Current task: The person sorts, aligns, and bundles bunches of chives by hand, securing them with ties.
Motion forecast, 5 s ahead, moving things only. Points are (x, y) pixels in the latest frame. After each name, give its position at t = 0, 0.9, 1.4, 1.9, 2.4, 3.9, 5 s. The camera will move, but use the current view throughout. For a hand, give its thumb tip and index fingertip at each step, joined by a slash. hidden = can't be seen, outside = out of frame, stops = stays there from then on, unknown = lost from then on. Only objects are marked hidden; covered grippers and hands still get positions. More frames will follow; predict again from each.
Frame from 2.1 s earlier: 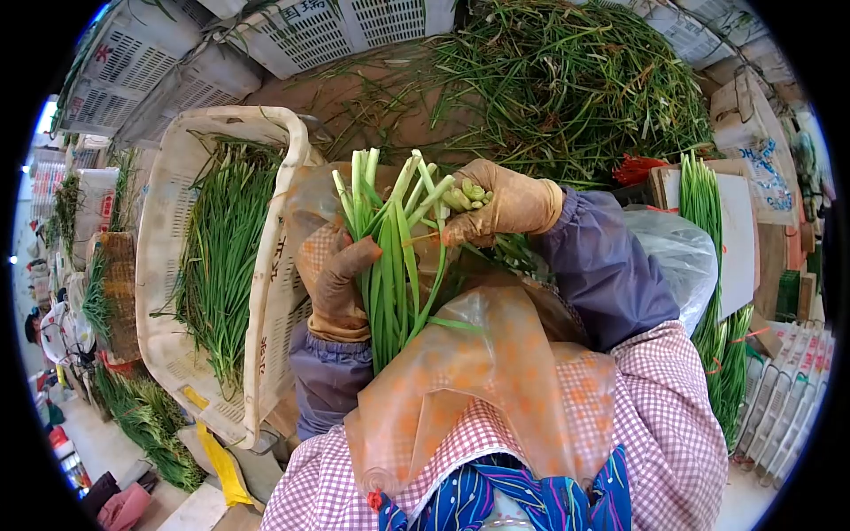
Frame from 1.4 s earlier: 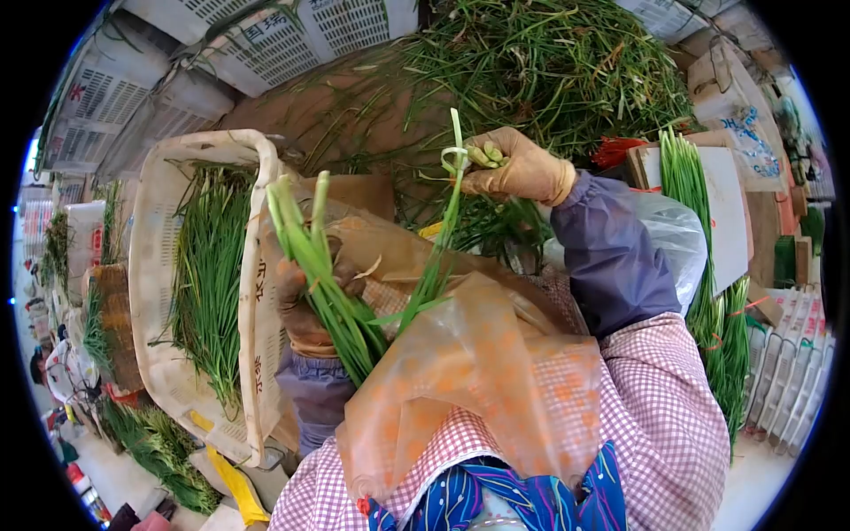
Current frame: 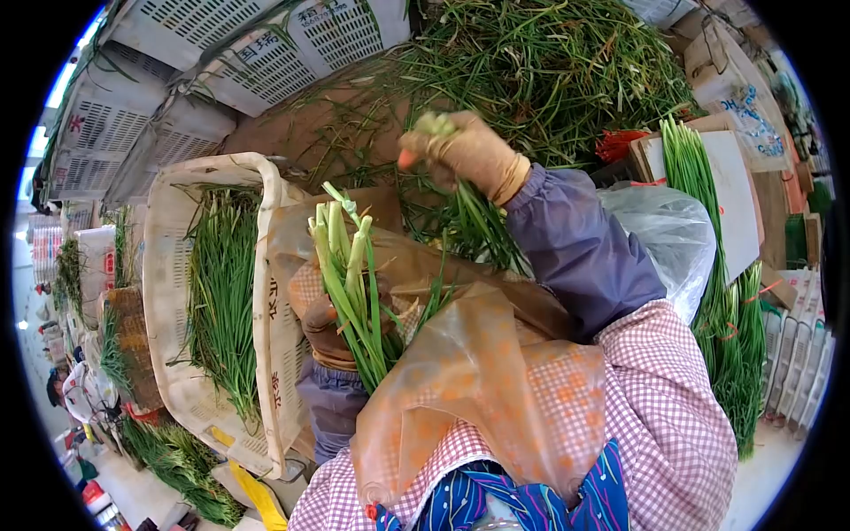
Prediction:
bunch of unsorted chives: (353, 295) (361, 286) (358, 276) (366, 282) (350, 284) (421, 259) (434, 278)
bunch of cleaned chives: (478, 219) (449, 225) (517, 133) (458, 241) (522, 181) (580, 162) (512, 179)
left hand: (321, 308)/(362, 253) (327, 303)/(368, 251) (331, 281)/(357, 240) (336, 270)/(352, 236) (317, 279)/(331, 241) (407, 198)/(410, 195) (467, 177)/(471, 169)
right hand: (404, 135)/(405, 150) (359, 175)/(365, 197) (506, 55)/(493, 52) (396, 195)/(397, 191) (510, 84)/(509, 89) (550, 59)/(538, 49) (507, 84)/(498, 101)

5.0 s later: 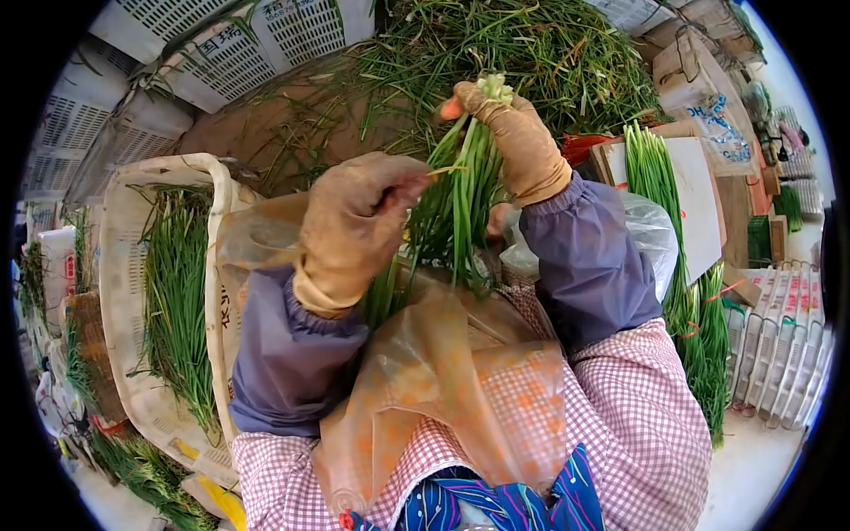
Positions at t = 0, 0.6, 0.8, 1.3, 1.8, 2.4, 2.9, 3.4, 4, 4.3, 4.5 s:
bunch of unsorted chives: (384, 292) (384, 292) (355, 298) (332, 289) (309, 295) (292, 309) (283, 294) (275, 302) (277, 304) (289, 302) (288, 305)
bunch of cleaned chives: (467, 186) (478, 231) (460, 259) (454, 234) (441, 260) (431, 253) (445, 210) (470, 168) (415, 225) (410, 244) (406, 262)
left hand: (419, 184)/(424, 176) (314, 211)/(288, 204) (372, 275)/(335, 233) (330, 272)/(350, 245) (300, 278)/(331, 252) (269, 290)/(294, 257) (271, 290)/(302, 242) (271, 291)/(301, 238) (269, 289)/(303, 243) (283, 293)/(320, 252) (283, 293)/(310, 254)
right hand: (468, 86)/(457, 104) (449, 191)/(448, 198) (396, 216)/(402, 225) (410, 166)/(408, 169) (383, 197)/(383, 202) (380, 178)/(367, 185) (382, 133)/(372, 125) (485, 54)/(487, 46) (365, 152)/(356, 157) (350, 174)/(353, 186) (337, 222)/(341, 226)

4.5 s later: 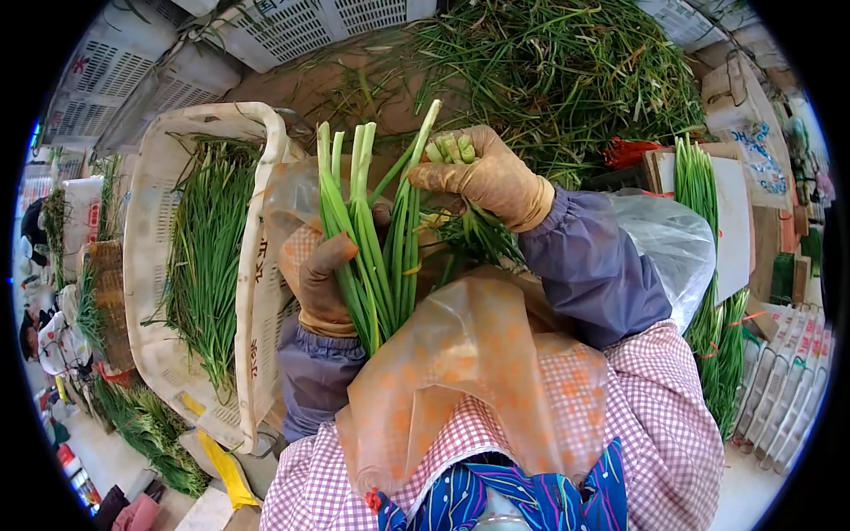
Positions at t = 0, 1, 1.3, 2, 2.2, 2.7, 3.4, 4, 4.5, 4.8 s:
bunch of unsorted chives: (364, 250) (375, 241) (358, 239) (355, 239) (372, 234) (341, 248) (386, 237) (391, 239) (359, 244) (391, 243)
bunch of cleaned chives: (478, 228) (482, 216) (529, 145) (538, 137) (498, 191) (502, 181) (533, 174) (543, 180) (518, 160) (506, 206)
left hand: (346, 242)/(378, 208) (367, 238)/(387, 207) (351, 234)/(363, 196) (318, 225)/(357, 207) (346, 220)/(371, 199) (347, 206)/(356, 179) (399, 194)/(388, 186) (397, 207)/(387, 202) (353, 193)/(369, 175) (396, 192)/(395, 171)
right hand: (413, 177)/(416, 184) (446, 118)/(431, 125) (555, 67)/(547, 67) (585, 42)/(580, 39) (443, 114)/(439, 112) (481, 84)/(474, 93) (494, 103)/(494, 99) (509, 83)/(514, 69) (562, 49)/(551, 47) (439, 122)/(431, 123)

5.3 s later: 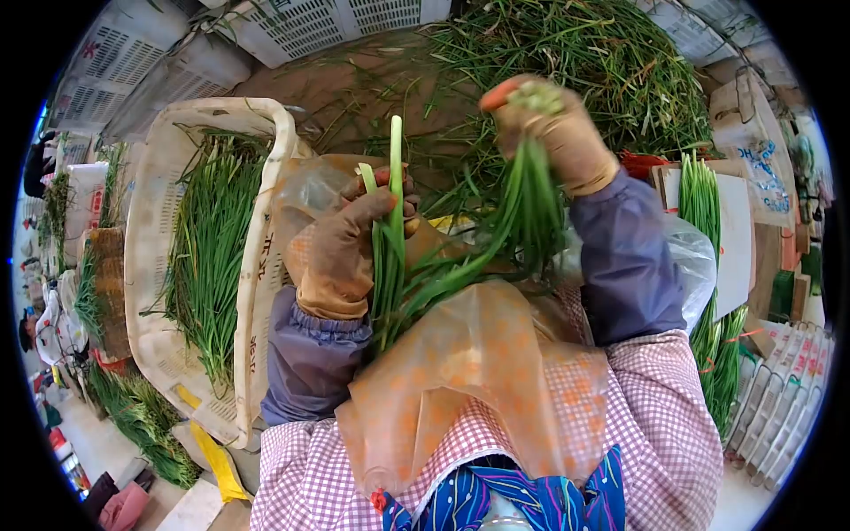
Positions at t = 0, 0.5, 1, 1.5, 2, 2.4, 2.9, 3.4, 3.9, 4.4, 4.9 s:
bunch of unsorted chives: (389, 246) (376, 261) (378, 273) (377, 268) (371, 258) (343, 225) (395, 239) hidden hidden hidden hidden
bunch of cleaned chives: (527, 206) (494, 220) (488, 221) (486, 230) (484, 233) (500, 245) (520, 237) (553, 193) (584, 162) (646, 119) (643, 112)
left hand: (386, 193)/(393, 174) (385, 177)/(383, 170) (423, 181)/(417, 181) (456, 201)/(444, 187) (442, 170)/(439, 171) (391, 113)/(389, 111) (409, 153)/(401, 122) (422, 152)/(418, 130) (495, 278)/(500, 245) (395, 97)/(388, 98) (582, 33)/outside
right hand: (506, 111)/(499, 104) (467, 136)/(456, 140) (471, 140)/(464, 138) (473, 139)/(471, 142) (472, 151)/(466, 139) (514, 191)/(469, 133) (501, 146)/(497, 137) (622, 89)/(602, 80) (653, 69)/(643, 62) (746, 82)/(747, 81) (694, 53)/(702, 52)

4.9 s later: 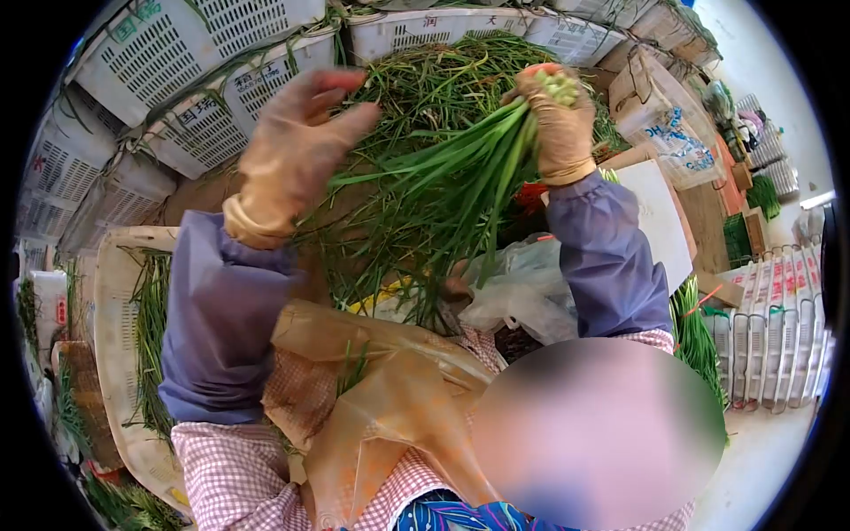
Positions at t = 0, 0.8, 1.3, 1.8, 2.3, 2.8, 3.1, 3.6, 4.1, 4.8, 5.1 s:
bunch of cleaned chives: (478, 166) (425, 209) (439, 219) (654, 248) (631, 243) (630, 266) hidden hidden hidden hidden hidden
stack of aligned chives: (610, 177) (610, 177) (610, 177) (610, 177) (610, 177) (610, 177) (610, 177) (657, 258) (659, 290) (650, 275) (653, 275)
left hand: (383, 127)/(358, 91) (446, 189)/(425, 153) (452, 174)/(405, 141) (327, 148)/(335, 147) (575, 209)/(565, 209) (576, 208)/(567, 204) (521, 213)/(514, 208) (465, 229)/(464, 218) (651, 229)/(658, 229) (637, 236)/(641, 235) (642, 235)/(649, 235)
right hand: (522, 77)/(532, 72) (438, 246)/(482, 135) (433, 279)/(441, 211) (652, 283)/(634, 256) (633, 253)/(655, 218) (673, 247)/(666, 241) (681, 220)/(672, 223) (656, 248)/(661, 242) (618, 263)/(641, 250) (642, 282)/(653, 269) (642, 301)/(649, 293)

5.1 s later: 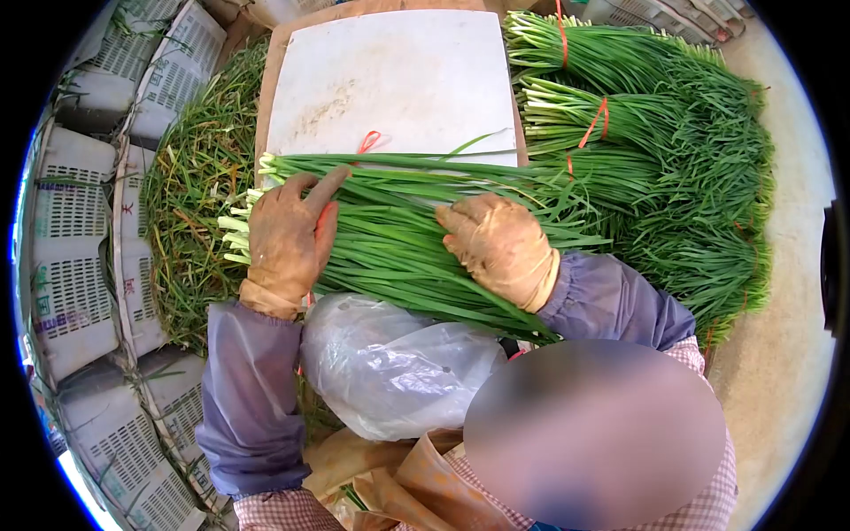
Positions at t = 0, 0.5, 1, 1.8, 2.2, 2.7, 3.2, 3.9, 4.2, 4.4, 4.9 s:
stack of aligned chives: (398, 232) (396, 234) (394, 238) (398, 230) (401, 222) (388, 233) (367, 237) (363, 240) (366, 236) (375, 239) (381, 225)
yellow-tipped chive leaf: hidden (415, 170) (416, 172) (335, 217) (251, 226) (160, 433) (270, 292) hidden hidden hidden hidden
left hand: (330, 204)/(339, 176) (329, 205)/(338, 190) (328, 213)/(331, 202) (336, 215)/(316, 181) (340, 203)/(321, 186) (294, 216)/(293, 199) (178, 236)/(186, 216) (163, 270)/(168, 260) (223, 212)/(223, 197) (240, 218)/(226, 202) (333, 229)/(325, 199)
right hand: (455, 236)/(449, 212) (444, 175)/(448, 165) (439, 174)/(438, 166) (238, 182)/(236, 205) (241, 236)/(238, 239) (99, 235)/(118, 212) (389, 224)/(382, 203) (357, 173)/(355, 160) (286, 177)/(276, 174) (274, 190)/(257, 187) (275, 191)/(267, 184)

